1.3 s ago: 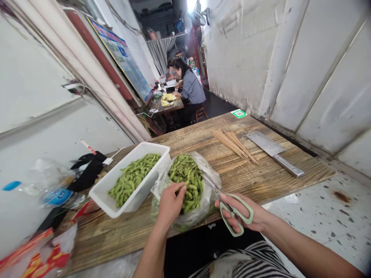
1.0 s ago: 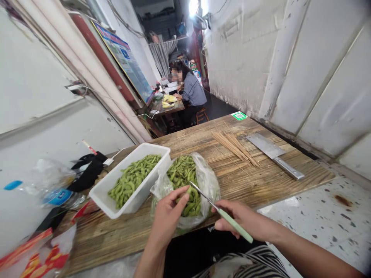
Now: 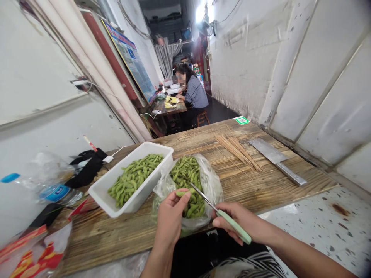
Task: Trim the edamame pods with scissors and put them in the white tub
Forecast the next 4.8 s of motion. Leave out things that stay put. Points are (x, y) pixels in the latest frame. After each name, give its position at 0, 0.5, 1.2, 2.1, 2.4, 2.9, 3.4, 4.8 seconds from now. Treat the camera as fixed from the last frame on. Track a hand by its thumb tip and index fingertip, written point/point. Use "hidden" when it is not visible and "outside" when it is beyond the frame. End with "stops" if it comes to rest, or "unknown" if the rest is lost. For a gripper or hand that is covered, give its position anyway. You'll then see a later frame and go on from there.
green-handled scissors: (219, 211) (220, 213) (226, 202) (224, 208) (222, 208) (220, 210) (219, 206) (224, 202)
green edamame pod: (182, 194) (193, 196) hidden hidden hidden hidden hidden hidden
green edamame pod: hidden hidden hidden hidden (184, 193) (184, 197) (187, 186) (131, 178)
left hand: (191, 193)/(188, 192) (198, 198)/(199, 210) (140, 176)/(131, 170) (191, 186)/(195, 185) (193, 188)/(195, 193) (196, 191)/(194, 201) (193, 183)/(192, 182) (138, 178)/(137, 176)
right hand: (212, 221)/(215, 223) (213, 231)/(213, 221) (219, 211)/(219, 210) (216, 219)/(216, 216) (216, 221)/(218, 219) (213, 229)/(216, 221) (209, 212)/(215, 216) (216, 212)/(217, 212)

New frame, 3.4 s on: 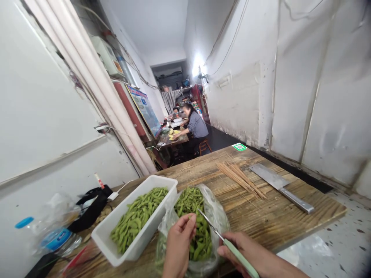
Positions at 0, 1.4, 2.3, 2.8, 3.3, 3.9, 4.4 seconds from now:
green-handled scissors: (225, 242) (230, 237) (231, 239) (226, 240) (226, 241) (226, 242) (232, 234)
green edamame pod: (192, 220) (138, 214) hidden hidden hidden hidden hidden
green edamame pod: hidden hidden (197, 207) (192, 221) (193, 220) (199, 223) hidden
left hand: (197, 216)/(197, 216) (145, 214)/(143, 212) (199, 212)/(199, 204) (202, 219)/(202, 225) (196, 215)/(195, 219) (201, 217)/(199, 222) (159, 211)/(155, 203)
right hand: (215, 250)/(223, 255) (222, 249)/(225, 250) (222, 249)/(226, 250) (219, 255)/(224, 254) (219, 254)/(221, 256) (217, 256)/(225, 260) (222, 241)/(236, 248)

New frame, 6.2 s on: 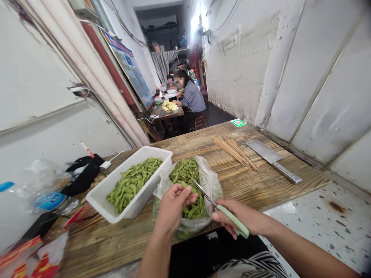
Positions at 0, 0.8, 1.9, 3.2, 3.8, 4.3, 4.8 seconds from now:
green edamame pod: (185, 186) (145, 184) hidden hidden hidden hidden hidden
green edamame pod: hidden hidden (190, 195) (195, 189) hidden hidden hidden
left hand: (195, 187)/(187, 191) (153, 181)/(149, 181) (199, 192)/(199, 194) (195, 190)/(193, 195) (164, 180)/(164, 175) (182, 184)/(183, 189) (190, 181)/(192, 185)

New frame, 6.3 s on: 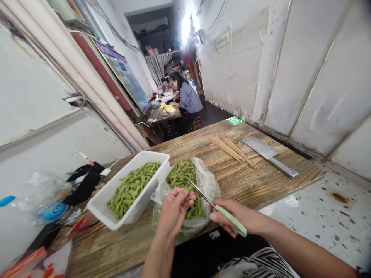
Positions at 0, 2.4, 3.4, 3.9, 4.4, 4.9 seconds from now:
green edamame pod: hidden hidden (191, 195) (183, 189) (186, 192) (183, 191)
left hand: (192, 190)/(186, 192) (181, 181)/(185, 182) (196, 194)/(194, 198) (190, 188)/(185, 191) (188, 186)/(182, 196) (182, 187)/(178, 196)
right hand: (210, 216)/(216, 220) (211, 214)/(212, 214) (207, 222)/(211, 218) (208, 218)/(216, 220) stops

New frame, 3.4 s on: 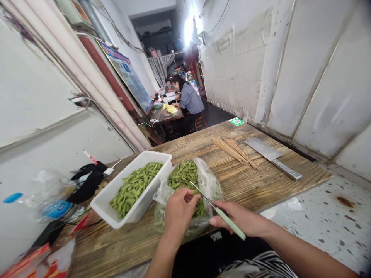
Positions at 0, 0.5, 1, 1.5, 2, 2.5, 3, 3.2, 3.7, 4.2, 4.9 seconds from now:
green edamame pod: (194, 195) (185, 189) (189, 192) (185, 191) hidden hidden hidden hidden hidden hidden hidden
green edamame pod: hidden hidden hidden hidden hidden (188, 186) (192, 189) (192, 190) (193, 191) (186, 188) hidden
left hand: (199, 195)/(196, 199) (192, 189)/(188, 192) (191, 187)/(185, 196) (185, 187)/(180, 196) (188, 186)/(190, 190) (191, 183)/(188, 183) (194, 187)/(191, 189) (192, 187)/(190, 188) (194, 188)/(193, 190) (189, 188)/(187, 185) (190, 198)/(195, 198)
right hand: (209, 223)/(213, 219) (210, 219)/(218, 221) (212, 218)/(214, 220) (208, 220)/(216, 221) (210, 215)/(215, 218) (213, 216)/(216, 218) (211, 216)/(217, 221) (210, 219)/(216, 222) (208, 220)/(212, 219) (206, 214)/(215, 217) (210, 213)/(214, 215)

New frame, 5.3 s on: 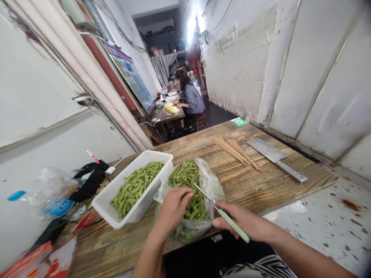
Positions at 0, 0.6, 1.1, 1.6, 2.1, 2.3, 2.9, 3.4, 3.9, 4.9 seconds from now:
left hand: (194, 193)/(197, 196) (194, 193)/(191, 194) (192, 193)/(193, 191) (197, 196)/(197, 211) (148, 181)/(142, 176) (187, 205)/(191, 202) (194, 193)/(191, 201) (195, 196)/(194, 208) (193, 190)/(191, 188) (189, 194)/(186, 198)
right hand: (212, 225)/(216, 223) (209, 224)/(221, 228) (211, 232)/(215, 226) (208, 233)/(219, 231) (213, 221)/(218, 222) (212, 221)/(216, 222) (214, 224)/(216, 222) (214, 233)/(216, 227) (210, 222)/(217, 226) (211, 223)/(219, 226)

